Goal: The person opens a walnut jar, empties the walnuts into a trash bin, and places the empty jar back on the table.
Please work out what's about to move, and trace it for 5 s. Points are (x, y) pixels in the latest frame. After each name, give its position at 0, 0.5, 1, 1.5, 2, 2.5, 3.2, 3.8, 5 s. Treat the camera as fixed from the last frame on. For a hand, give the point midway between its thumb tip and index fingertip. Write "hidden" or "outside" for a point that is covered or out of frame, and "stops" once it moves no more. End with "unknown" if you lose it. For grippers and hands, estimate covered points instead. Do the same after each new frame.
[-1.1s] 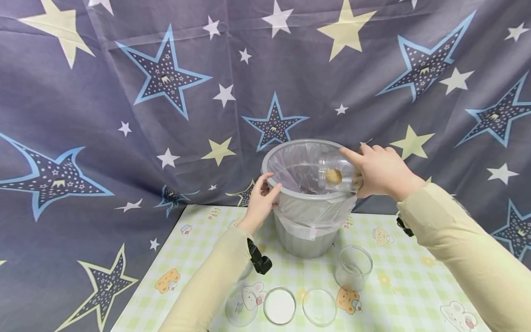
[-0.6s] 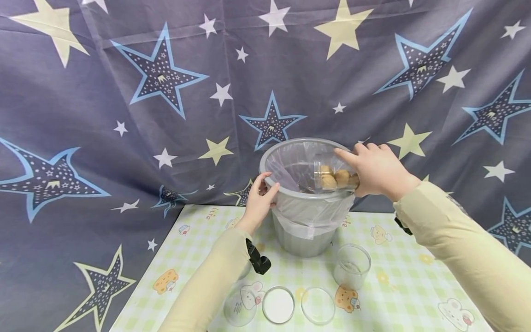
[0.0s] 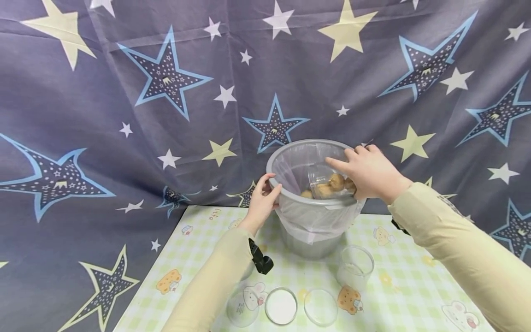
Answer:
large clear plastic jar: (332, 180) (334, 178) (336, 176) (346, 170) (377, 172) (390, 189) (405, 210) (405, 239) (401, 253)
right hand: (334, 176) (336, 174) (339, 174) (346, 169) (368, 170) (380, 186) (396, 208) (398, 232) (398, 244)

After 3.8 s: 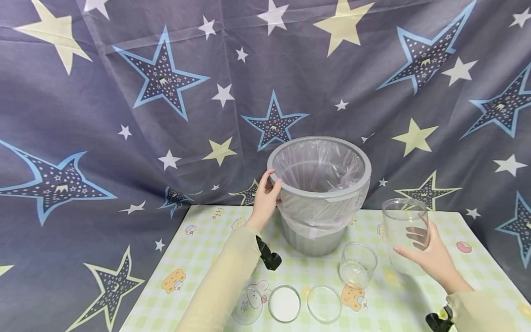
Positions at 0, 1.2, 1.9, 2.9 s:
large clear plastic jar: (407, 235) (404, 249) (397, 253) hidden
right hand: (400, 228) (400, 241) (398, 247) unknown

